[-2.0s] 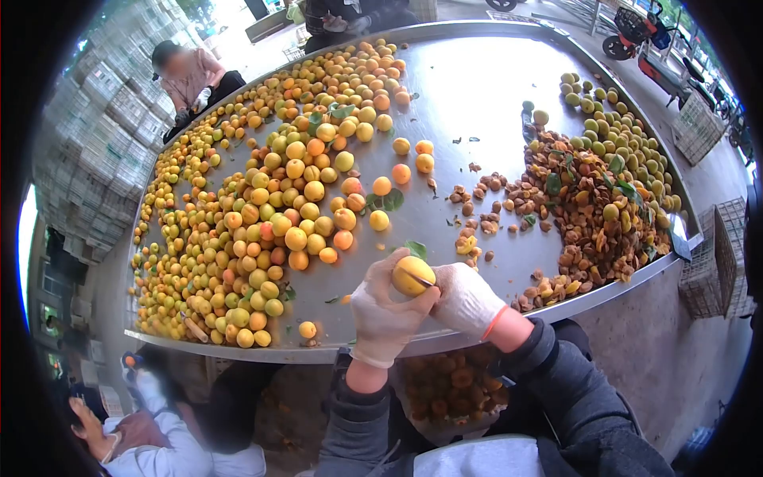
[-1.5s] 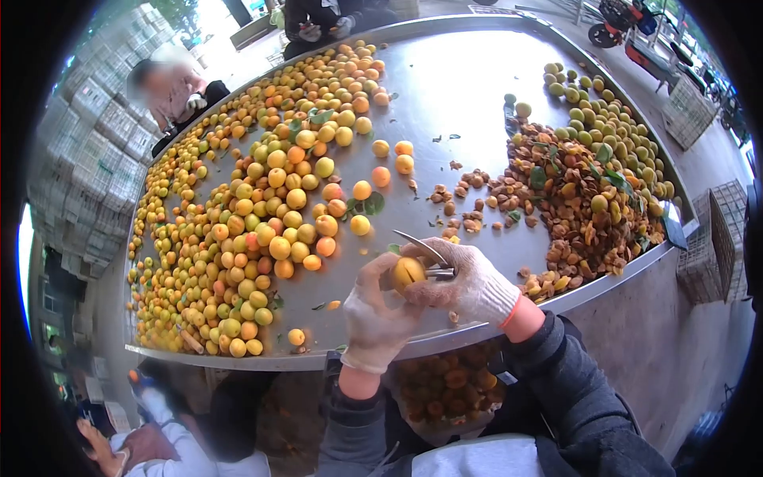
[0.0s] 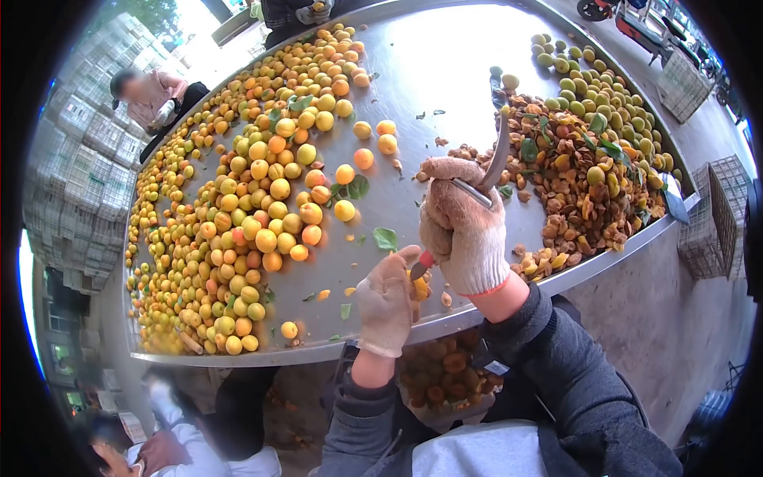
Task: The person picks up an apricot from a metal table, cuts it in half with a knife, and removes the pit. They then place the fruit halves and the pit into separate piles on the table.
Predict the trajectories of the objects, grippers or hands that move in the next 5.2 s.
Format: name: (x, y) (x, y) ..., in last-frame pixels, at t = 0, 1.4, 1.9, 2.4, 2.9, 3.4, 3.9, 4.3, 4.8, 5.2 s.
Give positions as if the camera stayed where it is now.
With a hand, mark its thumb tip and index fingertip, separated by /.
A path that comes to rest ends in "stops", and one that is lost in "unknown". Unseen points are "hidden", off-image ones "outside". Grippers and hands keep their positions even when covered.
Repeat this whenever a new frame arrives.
curved knife with red handle: (479, 194) (441, 211) (462, 207) (482, 204) (435, 238) (401, 272) (393, 273) (401, 284) (396, 282) (418, 258)
yellow apricot: (418, 287) (355, 284) (410, 300) hidden hidden hidden hidden hidden hidden hidden
small orange apricot: (299, 253) (299, 253) (299, 253) (299, 254) (326, 246) (360, 251) (378, 264) (382, 270) (383, 265) (393, 264)
left hand: (396, 257)/(415, 252) (343, 265)/(356, 252) (420, 302)/(405, 291) (307, 265)/(305, 266) (330, 259)/(324, 233) (349, 257)/(358, 225) (383, 269)/(364, 239) (394, 279)/(373, 249) (388, 281)/(365, 238) (398, 272)/(346, 225)
right hand: (437, 184)/(427, 169) (403, 232)/(404, 210) (432, 217)/(431, 190) (448, 210)/(446, 192) (410, 259)/(405, 251) (397, 287)/(387, 274) (389, 288)/(378, 276) (392, 288)/(382, 272) (389, 294)/(382, 288) (395, 279)/(393, 248)

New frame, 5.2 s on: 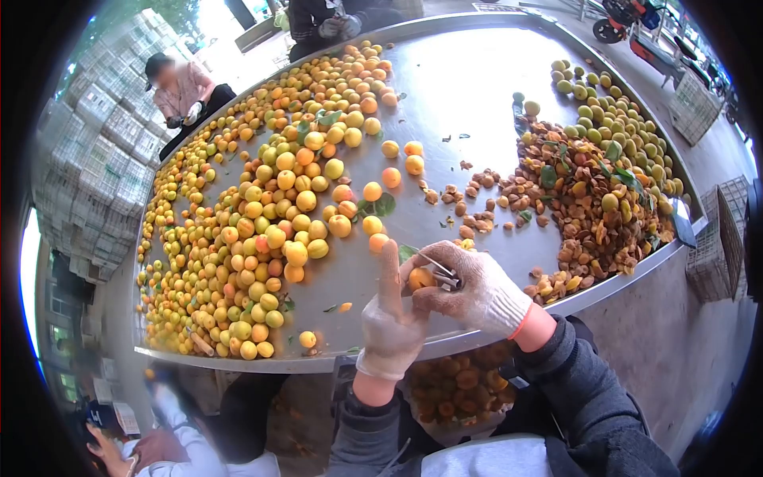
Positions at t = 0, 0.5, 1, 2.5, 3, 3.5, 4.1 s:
curved knife with red handle: (448, 275) (478, 247) (530, 234) (428, 265) (430, 277) (498, 226) (521, 226)
small orange apricot: (421, 280) (392, 274) (425, 289) (418, 282) (405, 280) (407, 286) hidden
left hand: (428, 288)/(384, 241) (384, 273)/(387, 245) (418, 285)/(422, 262) (412, 277)/(401, 253) (388, 276)/(392, 259) (416, 297)/(404, 283) (387, 250)/(370, 245)
right hand: (426, 294)/(425, 265) (437, 277)/(431, 271) (495, 213)/(493, 195) (424, 271)/(426, 257) (426, 283)/(421, 274) (470, 236)/(466, 230) (493, 232)/(488, 226)

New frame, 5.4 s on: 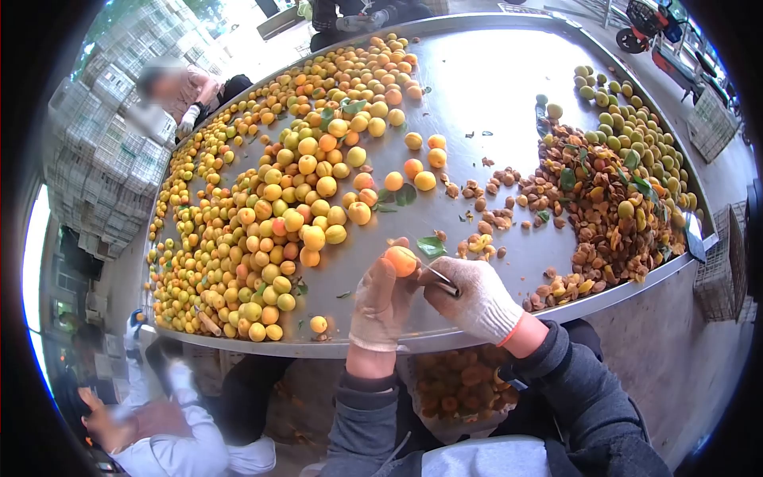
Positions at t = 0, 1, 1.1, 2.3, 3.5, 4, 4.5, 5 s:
curved knife with red handle: (442, 280) (444, 286) (441, 283) (484, 250) (533, 218) (535, 218) (523, 222) (547, 223)
blushed orange apricot: (401, 261) (423, 274) (427, 274) (416, 270) (453, 275) (426, 272) (441, 314) (414, 322)
left hand: (379, 261)/(402, 243) (442, 283)/(423, 257) (442, 285)/(421, 258) (406, 268)/(414, 246) (441, 270)/(454, 257) (434, 274)/(427, 250) (444, 314)/(432, 299) (434, 322)/(428, 314)
right hand: (434, 288)/(427, 276) (433, 292)/(424, 277) (434, 291)/(426, 277) (464, 255)/(458, 251) (511, 196)/(506, 183) (504, 204)/(499, 191) (497, 225)/(491, 212) (520, 220)/(516, 205)

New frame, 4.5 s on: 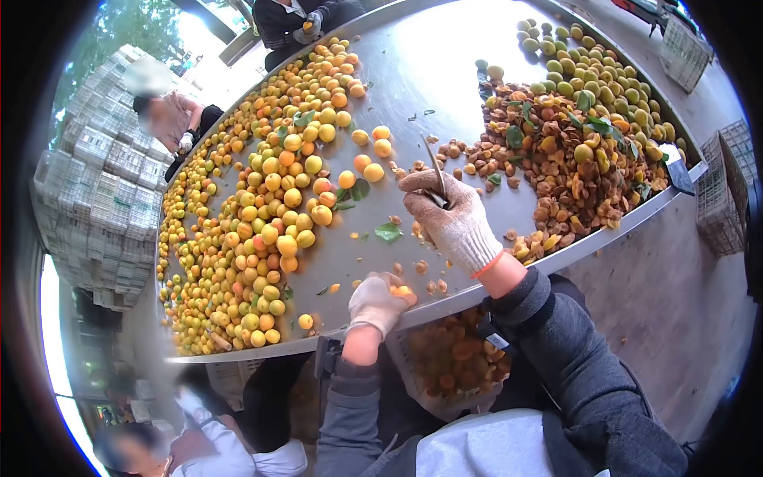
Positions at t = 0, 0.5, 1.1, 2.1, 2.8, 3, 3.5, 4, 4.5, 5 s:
curved knife with red handle: (441, 192) (461, 187) (460, 187) (443, 197) (387, 261) (387, 262) (389, 268) (399, 261) (396, 230) (410, 215)
blushed orange apricot: (403, 293) (371, 305) (400, 298) hidden hidden hidden hidden hidden hidden hidden
golden yellow apricot: (321, 215) (321, 215) (321, 215) (349, 219) (351, 247) (359, 251) (359, 252) (321, 251) (376, 252) (358, 265)
left hand: (406, 293)/(395, 281) (392, 302)/(387, 295) (413, 306)/(403, 292) (346, 222)/(338, 206) (345, 257)/(352, 231) (364, 258)/(353, 235) (366, 261)/(349, 235) (338, 257)/(319, 235) (380, 259)/(369, 237) (328, 254)/(356, 241)
right hand: (412, 201)/(407, 190) (428, 192)/(422, 178) (431, 190)/(425, 180) (413, 211)/(405, 205) (383, 274)/(376, 264) (385, 276)/(380, 266) (384, 267)/(373, 255) (387, 273)/(381, 266) (376, 256)/(374, 244) (390, 219)/(379, 205)

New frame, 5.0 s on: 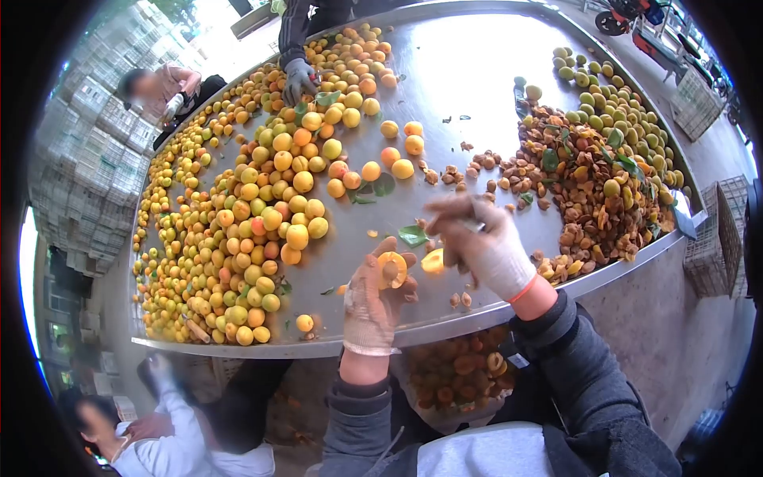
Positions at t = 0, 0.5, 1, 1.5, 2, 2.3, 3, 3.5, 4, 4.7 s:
curved knife with red handle: (472, 223) (529, 216) (506, 202) (446, 236) (409, 266) (424, 254) (517, 193) (544, 186) (547, 207) (468, 245)
golden yellow apricot: (391, 270) (438, 259) (457, 264) (400, 251) (398, 253) (396, 254) (470, 250) (503, 293) hidden hidden
left hand: (365, 254)/(391, 242) (413, 252)/(423, 240) (419, 251)/(434, 240) (379, 251)/(383, 230) (393, 255)/(397, 238) (377, 250)/(388, 235) (438, 254)/(424, 243) (479, 290)/(461, 276) (312, 256)/(313, 257) (377, 246)/(376, 218)
right hand: (450, 224)/(437, 207) (492, 190)/(487, 169) (487, 177)/(486, 163) (423, 234)/(414, 221) (408, 271)/(401, 253) (427, 259)/(418, 240) (493, 191)/(487, 185) (518, 185)/(511, 181) (541, 166)/(524, 169) (450, 260)/(440, 254)

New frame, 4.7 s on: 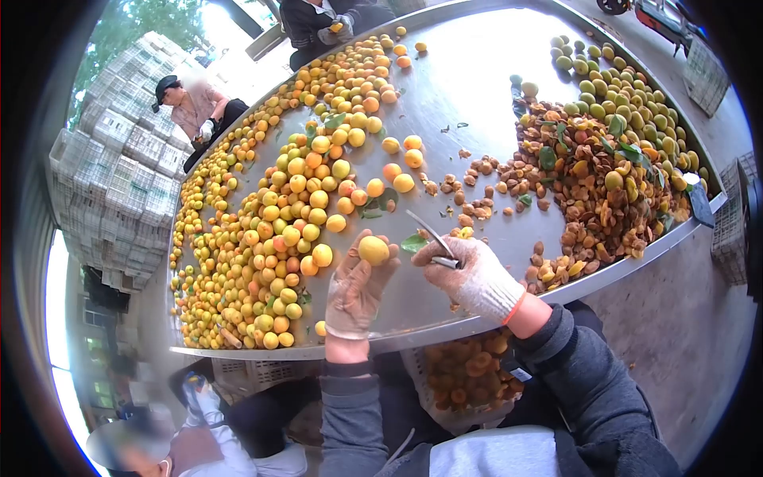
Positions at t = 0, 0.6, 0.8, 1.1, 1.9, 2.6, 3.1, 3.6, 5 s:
curved knife with red handle: (447, 254) (420, 279) (417, 279) (420, 272) (416, 285) (415, 276) (413, 289) (402, 288) (449, 226)
greenish-yellow apricot: (373, 250) (385, 266) (385, 265) (379, 262) (373, 264) (386, 267) (381, 270) (372, 274) (387, 278)
left hand: (364, 259)/(367, 233) (392, 272)/(383, 245) (401, 277)/(374, 242) (372, 274)/(367, 239) (374, 276)/(368, 239) (403, 283)/(377, 242) (403, 279)/(375, 255) (388, 281)/(367, 257) (367, 266)/(388, 253)
right hand: (430, 269)/(421, 263) (415, 291)/(407, 281) (417, 291)/(407, 280) (412, 283)/(402, 274) (409, 294)/(402, 285) (418, 287)/(408, 277) (412, 288)/(401, 277) (398, 295)/(388, 289) (429, 241)/(425, 233)

